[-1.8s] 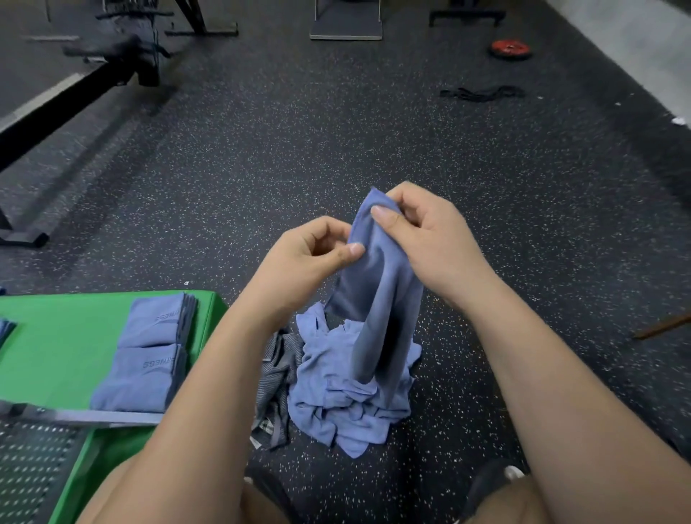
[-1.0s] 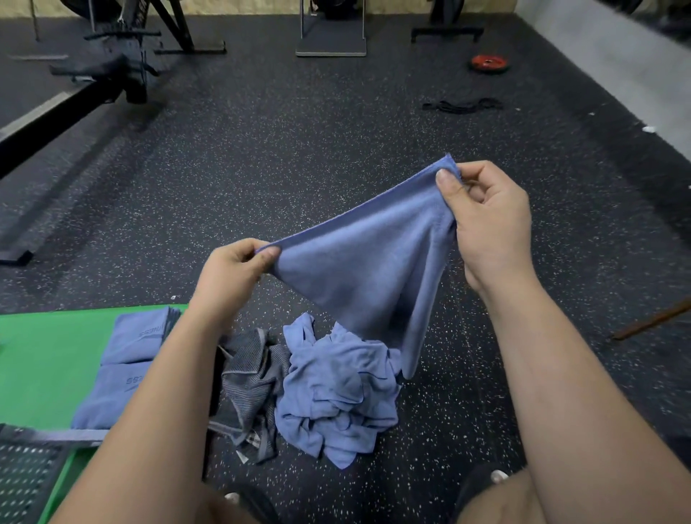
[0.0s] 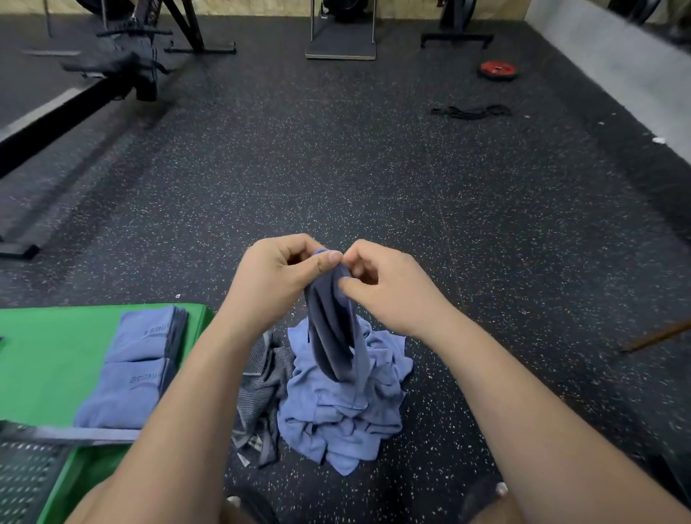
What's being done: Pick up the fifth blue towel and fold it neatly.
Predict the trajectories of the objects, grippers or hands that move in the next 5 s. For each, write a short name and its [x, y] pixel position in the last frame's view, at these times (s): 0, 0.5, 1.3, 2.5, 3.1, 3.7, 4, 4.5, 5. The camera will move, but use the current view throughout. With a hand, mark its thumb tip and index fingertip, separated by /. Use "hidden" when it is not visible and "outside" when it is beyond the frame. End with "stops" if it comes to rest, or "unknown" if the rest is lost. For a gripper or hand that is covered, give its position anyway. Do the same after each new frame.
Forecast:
blue towel: [335, 319] [340, 292] [336, 297] [343, 308] [333, 287] [343, 312] [353, 312] [370, 301] [390, 290]
left hand: [335, 253]/[328, 267] [287, 223]/[287, 237] [293, 229]/[294, 243] [343, 257]/[345, 242] [293, 226]/[300, 231] [332, 252]/[342, 250] [336, 248]/[334, 240] [348, 256]/[342, 258] [356, 294]/[357, 291]
right hand: [346, 284]/[350, 281] [411, 265]/[399, 262] [380, 238]/[387, 247] [348, 247]/[359, 256] [353, 247]/[379, 257] [352, 262]/[349, 226] [347, 252]/[356, 260] [369, 225]/[372, 236] [406, 199]/[411, 222]

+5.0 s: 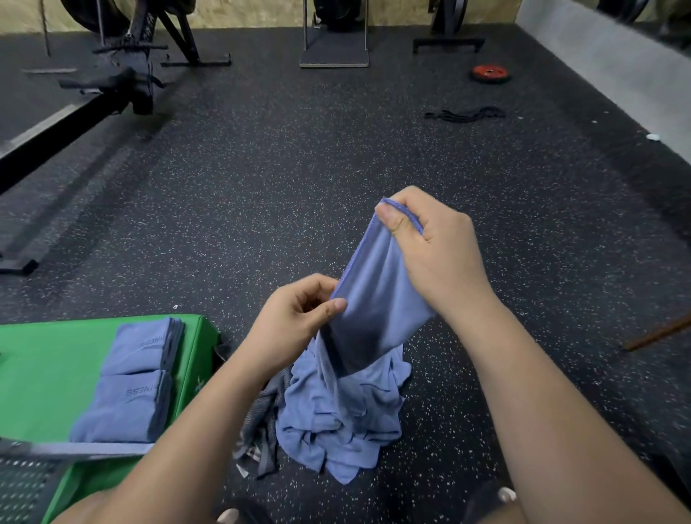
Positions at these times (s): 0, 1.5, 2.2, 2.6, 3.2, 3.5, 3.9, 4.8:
blue towel: [375, 297] [331, 269] [332, 273] [342, 261] [352, 341] [345, 341] [344, 343] [360, 278]
left hand: [342, 302]/[344, 298] [312, 286]/[302, 278] [289, 281]/[290, 290] [263, 264]/[258, 283] [330, 293]/[312, 315] [324, 298]/[312, 318] [317, 301]/[300, 320] [282, 258]/[277, 271]
right hand: [385, 206]/[392, 229] [344, 258]/[355, 265] [387, 220]/[395, 229] [421, 205]/[429, 215] [332, 288]/[328, 268] [333, 307]/[317, 294] [340, 299]/[348, 300] [390, 259]/[398, 260]

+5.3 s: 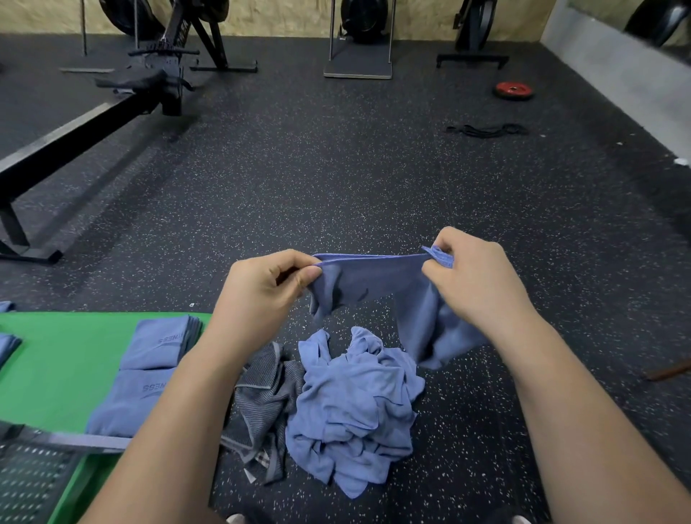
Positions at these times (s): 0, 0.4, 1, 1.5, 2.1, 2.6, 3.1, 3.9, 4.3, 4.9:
blue towel: [399, 286] [393, 287] [374, 347] [340, 340] [339, 324] [378, 314] [377, 309] [386, 306] [392, 321] [386, 306]
left hand: [313, 272]/[320, 274] [310, 260]/[307, 247] [332, 269]/[329, 281] [347, 286]/[344, 288] [339, 282]/[341, 280] [331, 298]/[329, 282] [305, 295]/[321, 267] [336, 286]/[339, 273] [383, 287]/[355, 304] [331, 287]/[316, 298]
right hand: [433, 264]/[441, 263] [431, 263]/[440, 262] [393, 272]/[403, 264] [363, 299]/[346, 276] [357, 285]/[356, 291] [390, 250]/[396, 259] [394, 251]/[395, 255] [399, 242]/[402, 248] [391, 247]/[396, 253] [403, 248]/[403, 249]

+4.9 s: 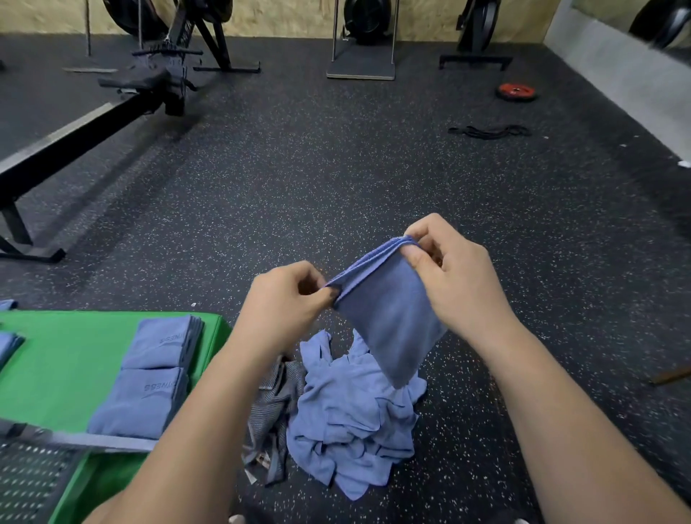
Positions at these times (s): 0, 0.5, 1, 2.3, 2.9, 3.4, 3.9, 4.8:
blue towel: [390, 308] [390, 307] [380, 298] [403, 287] [385, 287] [344, 340] [399, 311] [383, 257]
left hand: [334, 288]/[320, 299] [347, 324]/[365, 300] [315, 289]/[309, 290] [384, 310]/[355, 283] [336, 254]/[336, 256] [365, 298]/[356, 288] [379, 328]/[377, 309] [281, 237]/[289, 239]
right hand: [408, 250]/[407, 250] [403, 255]/[399, 256] [408, 255]/[406, 256] [433, 232]/[441, 241] [426, 233]/[433, 238] [359, 318]/[359, 289] [393, 261]/[395, 262] [486, 205]/[486, 217]

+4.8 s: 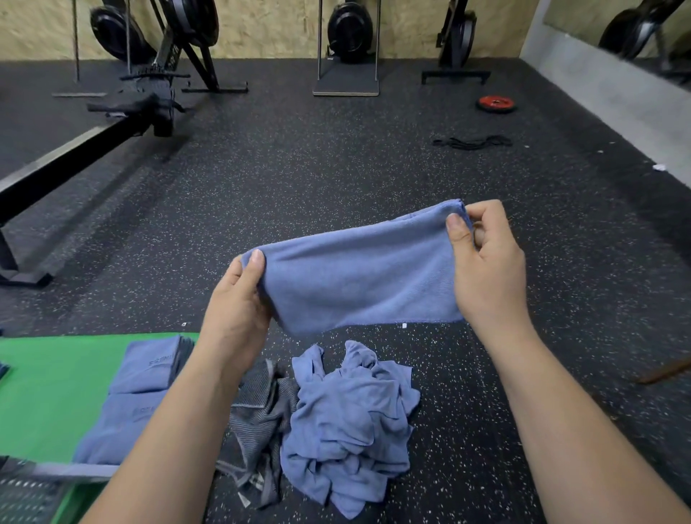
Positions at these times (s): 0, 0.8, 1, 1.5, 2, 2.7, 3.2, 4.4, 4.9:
blue towel: [362, 272] [345, 332] [340, 337] [331, 335] [318, 332] [343, 315] [347, 291] [363, 283] [302, 294]
left hand: [262, 255]/[271, 258] [324, 284]/[316, 289] [330, 288]/[330, 296] [323, 278]/[329, 288] [318, 288]/[323, 283] [345, 314]/[327, 305] [313, 274]/[311, 275] [336, 348]/[340, 273] [282, 287]/[287, 276]
right hand: [457, 219]/[458, 230] [359, 279]/[374, 283] [343, 294]/[352, 288] [339, 296]/[342, 290] [341, 305]/[333, 289] [351, 283]/[361, 293] [385, 249]/[398, 269] [412, 238]/[420, 264] [337, 251]/[344, 272]

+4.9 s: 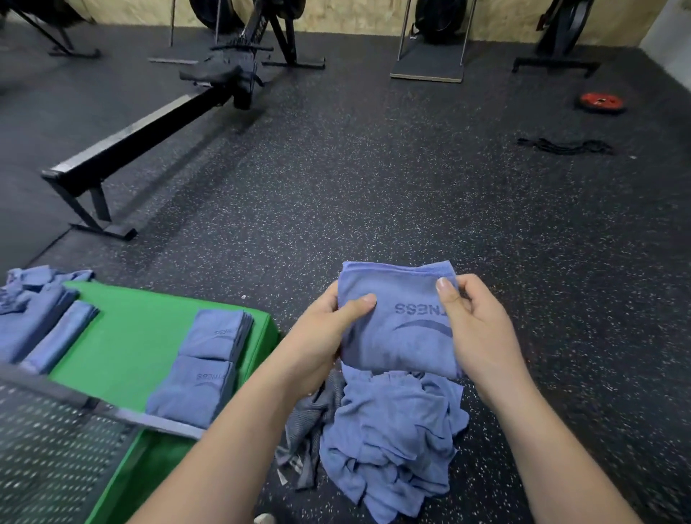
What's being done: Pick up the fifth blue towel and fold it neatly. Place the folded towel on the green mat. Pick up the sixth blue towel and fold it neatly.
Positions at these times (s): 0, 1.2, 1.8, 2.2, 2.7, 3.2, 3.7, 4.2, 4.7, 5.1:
blue towel: [399, 319] [190, 383] stops
blue towel: hidden [383, 401] [383, 401] [380, 408] [373, 407] [375, 359] [416, 300] [474, 338] [481, 378] [488, 336]
left hand: [372, 303]/[376, 289] [162, 367]/[164, 351] [271, 380]/[274, 367] [354, 414]/[354, 401] [350, 404]/[344, 404] [348, 327]/[344, 332] [405, 271]/[399, 255] [441, 324]/[444, 327] [477, 320]/[474, 322] [414, 310]/[420, 315]
right hand: [443, 278]/[441, 298] [203, 405]/[221, 379] [317, 405]/[316, 394] [397, 420]/[397, 404] [388, 411]/[394, 408] [393, 334]/[398, 339] [452, 265]/[454, 257] [512, 287]/[520, 276] [519, 304]/[523, 290] [550, 305]/[550, 290]

